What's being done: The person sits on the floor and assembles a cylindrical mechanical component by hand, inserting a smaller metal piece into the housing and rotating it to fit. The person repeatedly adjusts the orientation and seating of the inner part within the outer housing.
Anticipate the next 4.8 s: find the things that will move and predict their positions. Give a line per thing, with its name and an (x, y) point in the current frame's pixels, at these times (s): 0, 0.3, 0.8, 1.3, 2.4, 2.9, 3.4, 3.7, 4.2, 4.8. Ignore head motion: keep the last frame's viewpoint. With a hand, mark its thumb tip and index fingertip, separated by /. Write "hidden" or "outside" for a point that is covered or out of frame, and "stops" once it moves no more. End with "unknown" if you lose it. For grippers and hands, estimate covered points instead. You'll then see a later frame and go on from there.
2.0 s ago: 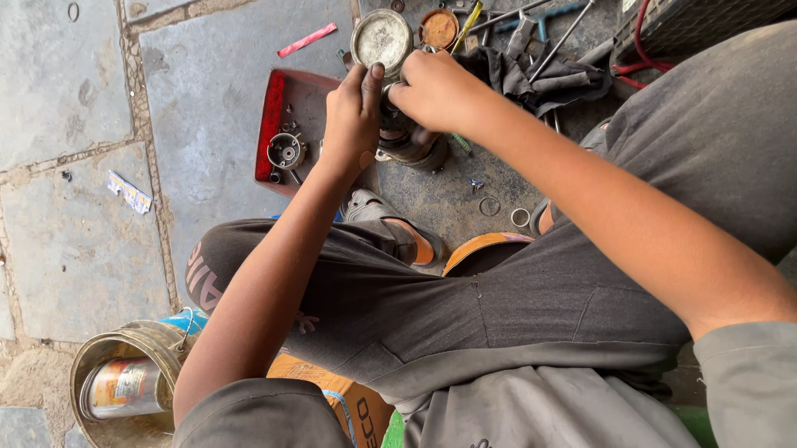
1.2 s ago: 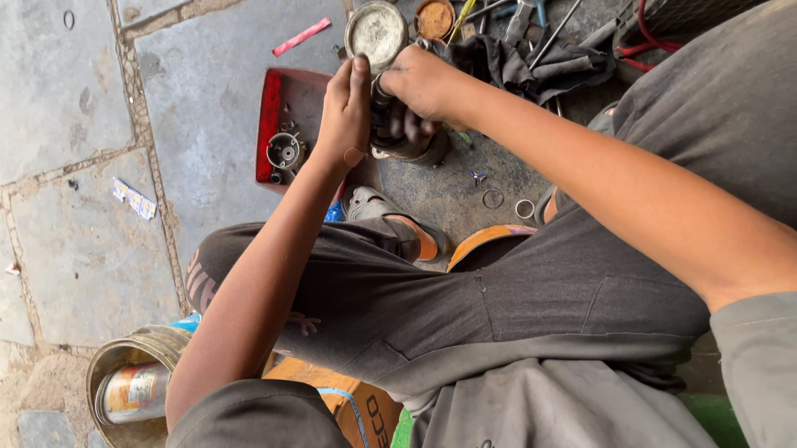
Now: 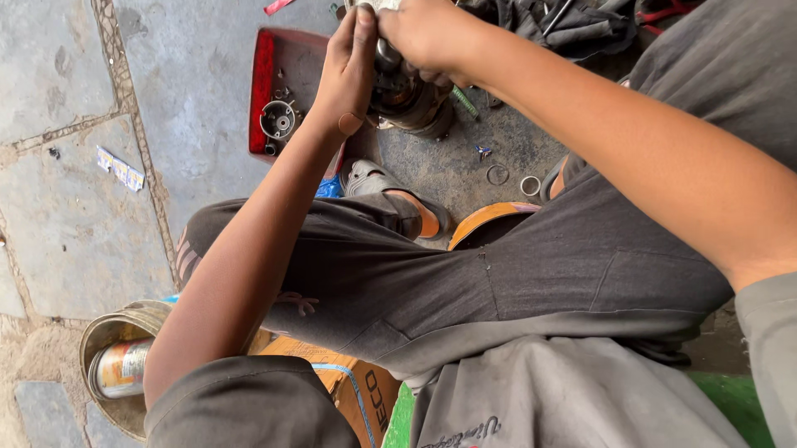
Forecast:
cylindrical metal socket: (387, 53) (385, 49) (380, 40) hidden (370, 64) (348, 66) (352, 42) (352, 41) (372, 79) (375, 53)
left hand: (366, 18)/(386, 24) (396, 37)/(383, 21) (392, 50)/(385, 17) (384, 41)/(374, 21) (348, 62)/(354, 58) (358, 75)/(359, 49) (349, 29)/(336, 17) (367, 60)/(365, 23) (375, 95)/(382, 70) (341, 39)/(343, 33)
right hand: (385, 16)/(398, 51) (372, 8)/(400, 57) (391, 27)/(388, 52) (385, 89)/(382, 18) (380, 103)/(384, 31) (383, 107)/(386, 32) (390, 104)/(390, 16) (399, 111)/(386, 20) (403, 117)/(391, 39) (407, 65)/(411, 43)

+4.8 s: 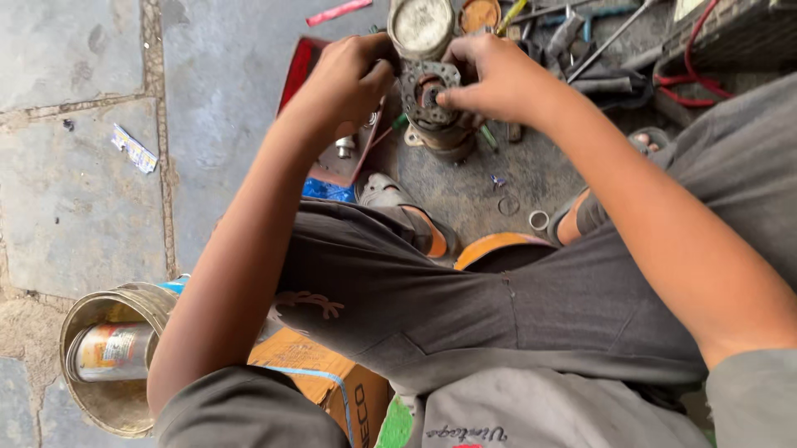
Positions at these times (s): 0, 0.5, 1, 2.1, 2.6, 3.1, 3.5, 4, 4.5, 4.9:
perforated metal brush holder plate: (430, 90) (452, 75) (454, 88) (459, 106) (456, 113) (459, 114) (469, 122) (456, 104) (451, 104) (454, 115)
cylindrical metal socket: (416, 81) (419, 63) hidden (449, 109) hidden hidden hidden (425, 92) (432, 92) (446, 105)
left hand: (388, 64)/(390, 58) (442, 81)/(429, 71) (452, 105)/(437, 85) (443, 127)/(445, 105) (438, 147)/(454, 108) (438, 156)/(472, 110) (435, 162)/(485, 115) (444, 102)/(449, 54) (444, 104)/(447, 77) (447, 113)/(448, 92)
right hand: (444, 96)/(450, 77) (460, 96)/(482, 35) (455, 108)/(479, 109) (463, 112)/(475, 124) (461, 116)/(471, 128) (466, 97)/(472, 114) (479, 70)/(477, 100) (464, 64)/(474, 108) (463, 59)/(474, 104) (462, 66)/(454, 100)

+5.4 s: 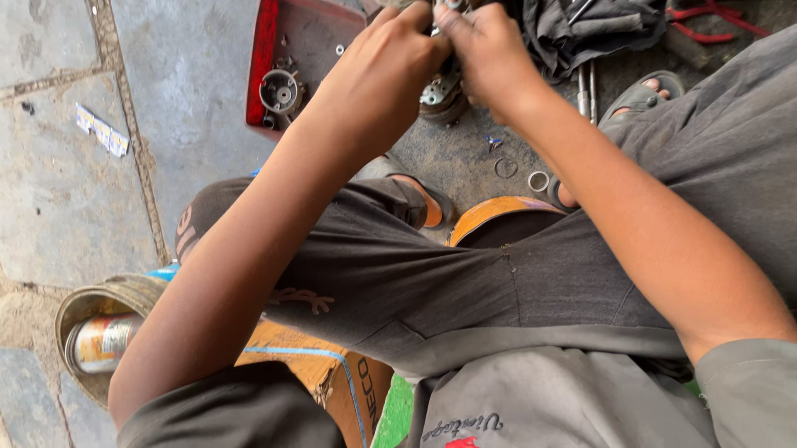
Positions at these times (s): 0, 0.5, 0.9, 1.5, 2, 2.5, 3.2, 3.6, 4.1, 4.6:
perforated metal brush holder plate: (440, 72) (440, 86) (445, 88) (449, 88) (447, 88) (442, 83) (435, 76) (434, 57) (429, 50) (421, 36)
cylindrical metal socket: hidden hidden hidden (445, 79) (440, 76) (434, 71) (426, 64) (428, 51) (426, 35) (416, 20)
left hand: (410, 69)/(434, 61) (406, 76)/(432, 71) (409, 77)/(427, 71) (430, 74)/(438, 57) (428, 75)/(430, 59) (435, 85)/(429, 49) (418, 85)/(427, 25) (446, 103)/(410, 30) (428, 90)/outside (420, 76)/outside
right hand: (442, 9)/(452, 51) (432, 21)/(432, 47) (440, 23)/(436, 55) (460, 28)/(446, 40) (452, 27)/(448, 53) unknown

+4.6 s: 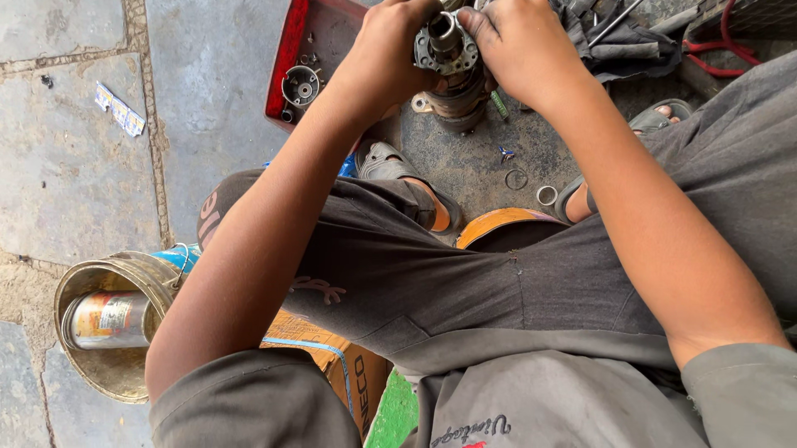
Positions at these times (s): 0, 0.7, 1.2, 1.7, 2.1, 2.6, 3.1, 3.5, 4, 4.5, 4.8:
perforated metal brush holder plate: (446, 47) (443, 38) (450, 29) (450, 26) (447, 42) (446, 45) (438, 44) (445, 54) stops
cylindrical metal socket: (442, 31) (433, 26) (447, 17) (448, 8) (446, 35) (442, 37) (431, 38) (438, 48) (442, 48) (437, 43) (437, 41)
left hand: (441, 85)/(445, 6) (436, 72)/(432, 19) (445, 65)/(441, 3) (456, 41)/(442, 10) (442, 89)/(448, 14) (439, 87)/(441, 15) (432, 86)/(435, 12) (442, 86)/(448, 7) (443, 88)/(449, 17) (441, 65)/(446, 17) (445, 55)/(441, 17)
right hand: (465, 16)/(482, 21) (489, 52)/(485, 35) (486, 48)/(475, 31) (464, 70)/(481, 48) (486, 36)/(481, 34) (462, 46)/(482, 32) (484, 34)/(489, 30) (471, 100)/outside (487, 41)/(503, 28) (462, 49)/(473, 49) (461, 48)/(474, 46)

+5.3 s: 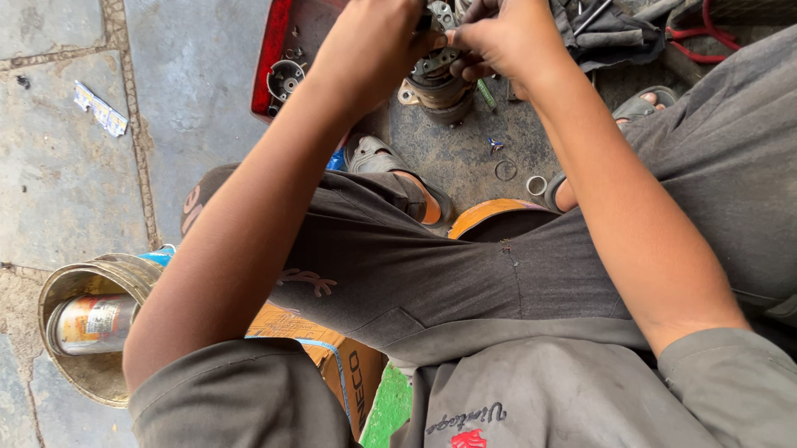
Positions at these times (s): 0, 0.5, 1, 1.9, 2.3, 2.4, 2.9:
perforated metal brush holder plate: (435, 41) (428, 36) (426, 32) (424, 37) (420, 35) (420, 28) (418, 21)
cylindrical metal socket: (423, 24) (424, 23) (423, 27) (413, 29) (405, 29) (407, 17) (411, 7)
left hand: (437, 40)/(421, 3) (410, 33)/(404, 7) (423, 60)/(417, 7) (419, 75)/(422, 12) (416, 79)/(422, 6) (424, 71)/outside (422, 43)/(399, 21)
right hand: (453, 34)/(463, 30) (448, 27)/(469, 26) (445, 33)/(459, 51) (450, 73)/(450, 1) (457, 41)/(453, 6) (459, 40)/(450, 8) (455, 26)/(443, 21)

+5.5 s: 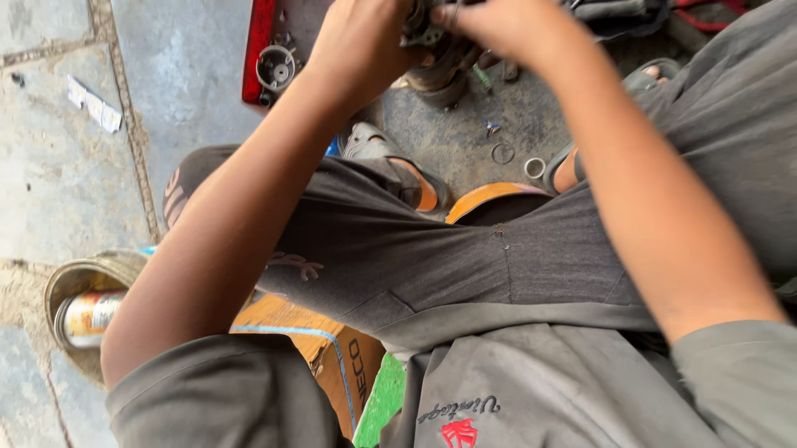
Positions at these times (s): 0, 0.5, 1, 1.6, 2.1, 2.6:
right hand: (438, 16)/(452, 27) (442, 47)/(455, 10) (442, 36)/(441, 27) (448, 51)/(431, 39) (473, 13)/(480, 7) (460, 14)/(462, 3)

